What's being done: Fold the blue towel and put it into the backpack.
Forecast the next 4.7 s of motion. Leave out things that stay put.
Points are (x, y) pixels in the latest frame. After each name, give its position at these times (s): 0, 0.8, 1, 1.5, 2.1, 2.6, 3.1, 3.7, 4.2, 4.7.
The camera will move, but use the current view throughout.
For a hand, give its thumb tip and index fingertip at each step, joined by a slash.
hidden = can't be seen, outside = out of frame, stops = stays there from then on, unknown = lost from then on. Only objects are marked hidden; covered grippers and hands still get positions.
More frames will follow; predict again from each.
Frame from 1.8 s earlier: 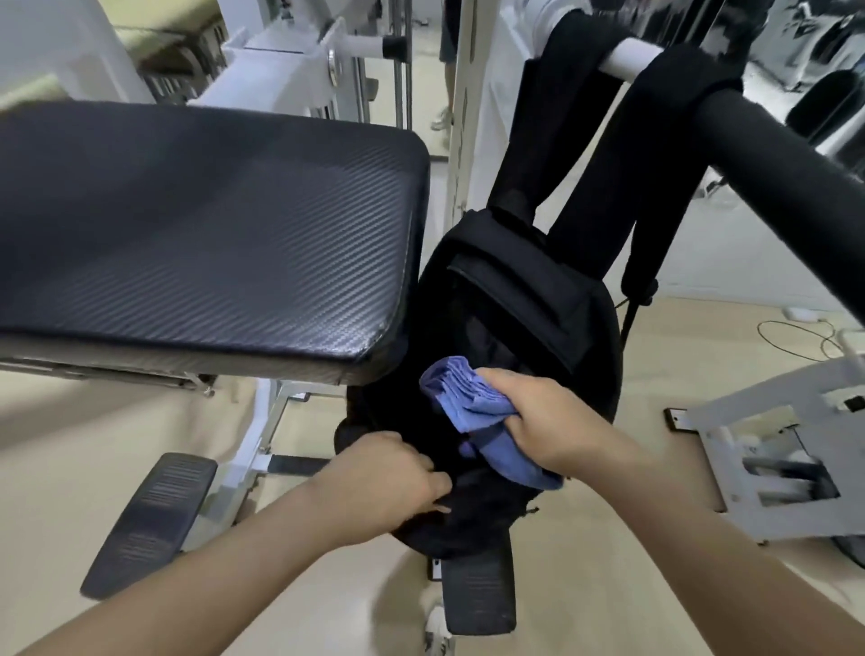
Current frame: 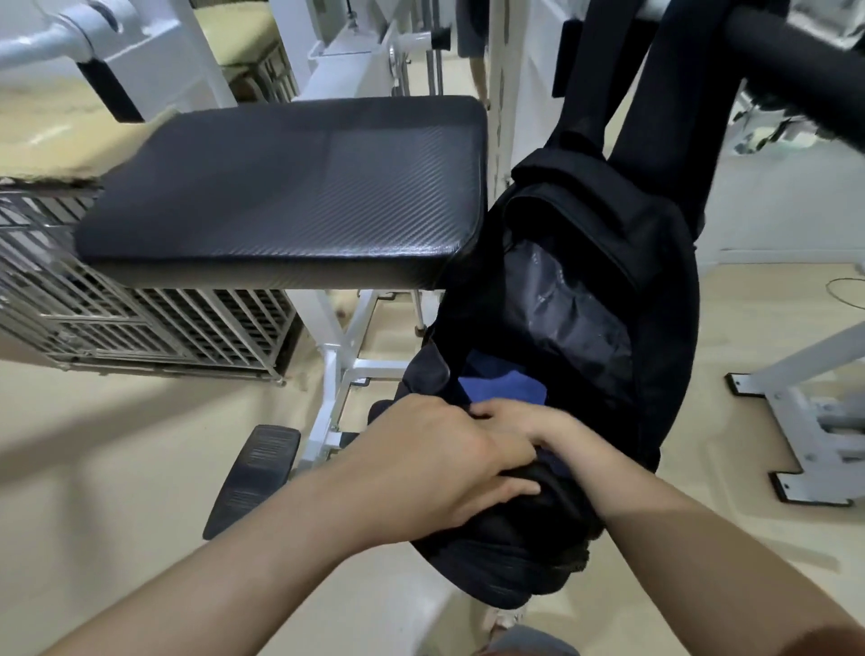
blue towel: (503, 390) (689, 344) (689, 344) (689, 344) (689, 344) hidden hidden hidden hidden hidden
black backpack: (561, 352) (617, 352) (626, 331) (650, 335) (636, 335) (604, 337) (617, 347) (611, 352) (647, 319) (640, 302)
left hand: (530, 481)/(494, 473) (596, 440)/(576, 429) (683, 430)/(660, 399) (510, 354)/(512, 363) (540, 398)/(541, 401) (520, 383)/(515, 398) (511, 427)/(527, 387) (521, 404)/(508, 400) (570, 319)/(557, 332) (596, 279)/(582, 224)
right hand: (464, 431)/(467, 425) (648, 482)/(630, 425) (616, 444)/(636, 438) (681, 396)/(756, 416) (694, 445)/(677, 400) (524, 395)/(535, 405) (514, 391)/(552, 414) (634, 313)/(617, 337) (581, 276)/(618, 316) (617, 212)/(643, 256)

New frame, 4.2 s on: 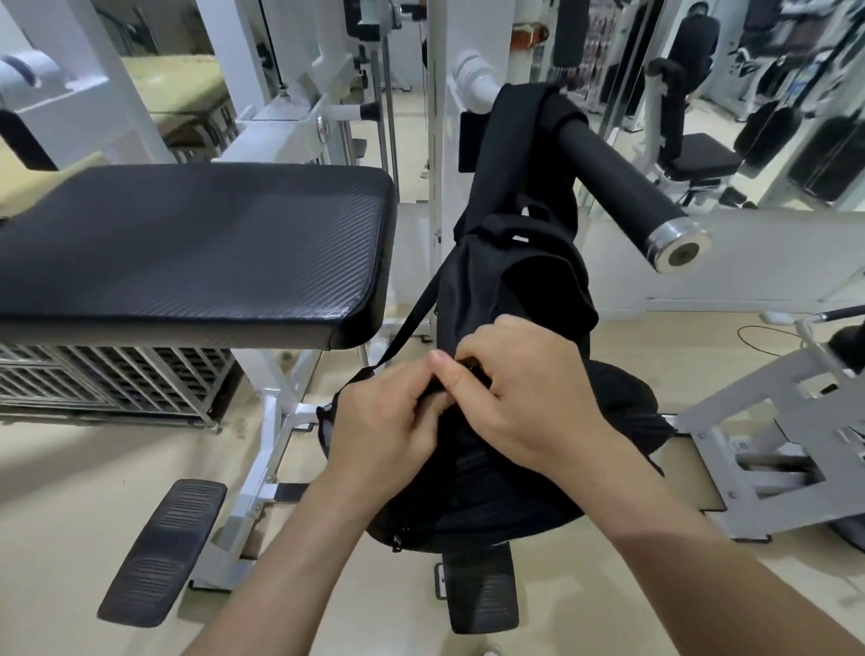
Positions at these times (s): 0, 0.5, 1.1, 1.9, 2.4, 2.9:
black backpack: (503, 385) (497, 369) (516, 367) (565, 375) (487, 356) (509, 314)
left hand: (440, 384)/(430, 395) (460, 347)/(449, 296) (448, 291)/(446, 281) (512, 318)/(536, 317) (476, 360)/(491, 367) (525, 182)/(506, 129)
right hand: (437, 347)/(476, 383) (471, 290)/(498, 328) (620, 324)/(638, 364) (647, 396)/(671, 440) (576, 337)/(596, 303) (572, 177)/(560, 195)

